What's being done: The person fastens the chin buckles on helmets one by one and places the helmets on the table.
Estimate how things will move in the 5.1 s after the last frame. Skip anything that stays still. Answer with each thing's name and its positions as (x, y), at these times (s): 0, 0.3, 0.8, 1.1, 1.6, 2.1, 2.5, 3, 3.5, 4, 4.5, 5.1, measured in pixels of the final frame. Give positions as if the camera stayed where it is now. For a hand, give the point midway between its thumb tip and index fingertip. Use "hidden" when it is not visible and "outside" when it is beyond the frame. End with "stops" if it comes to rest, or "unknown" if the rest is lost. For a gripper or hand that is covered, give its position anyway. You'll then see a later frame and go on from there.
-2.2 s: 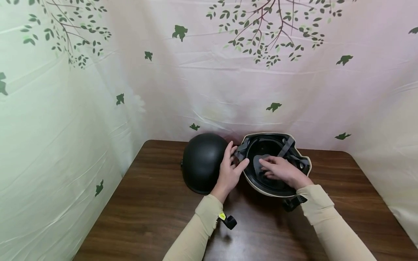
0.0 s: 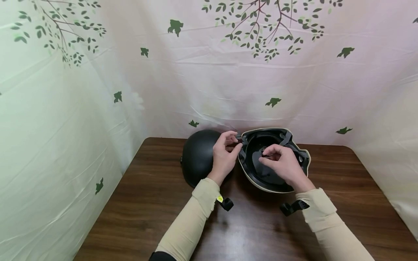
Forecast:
left hand: (244, 139) (247, 141) (250, 144) (252, 145) (256, 147) (254, 147) (254, 144) stops
right hand: (266, 158) (266, 156) (266, 153) (265, 152) (266, 151) (265, 150) (265, 148) stops

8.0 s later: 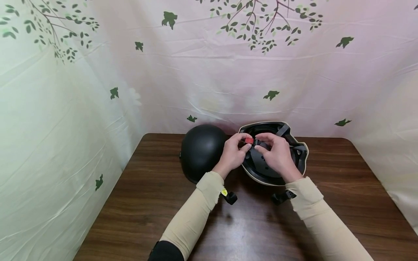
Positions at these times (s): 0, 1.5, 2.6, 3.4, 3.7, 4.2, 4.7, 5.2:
left hand: (255, 142) (256, 142) (249, 143) (249, 159) (248, 160) (247, 158) (248, 160) (248, 162)
right hand: (260, 141) (265, 147) (268, 147) (301, 140) (310, 143) (313, 145) (314, 146) (313, 143)

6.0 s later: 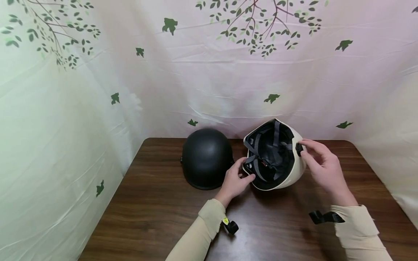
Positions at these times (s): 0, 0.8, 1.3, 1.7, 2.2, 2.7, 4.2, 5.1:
left hand: (254, 166) (254, 168) (256, 161) (279, 145) (289, 144) (293, 145) (268, 141) (264, 141)
right hand: (307, 148) (293, 145) (293, 146) (294, 147) stops

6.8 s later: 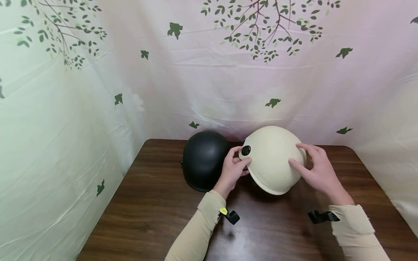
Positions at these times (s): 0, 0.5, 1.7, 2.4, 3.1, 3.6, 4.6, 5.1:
cream helmet with chin strap: (273, 159) (272, 160) (271, 162) (271, 166) (270, 166) stops
left hand: (252, 154) (255, 153) (259, 156) (262, 161) (250, 154) (226, 148) (187, 155) (177, 156)
right hand: (299, 154) (297, 155) (293, 160) (289, 166) (288, 166) (287, 165) stops

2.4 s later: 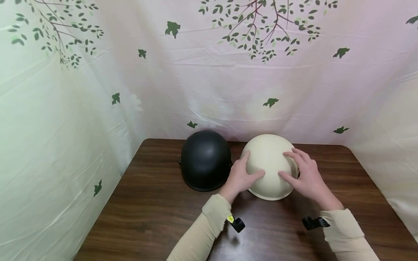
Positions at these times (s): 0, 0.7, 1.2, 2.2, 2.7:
left hand: (260, 160) (248, 153) (224, 148) (185, 154) (175, 155)

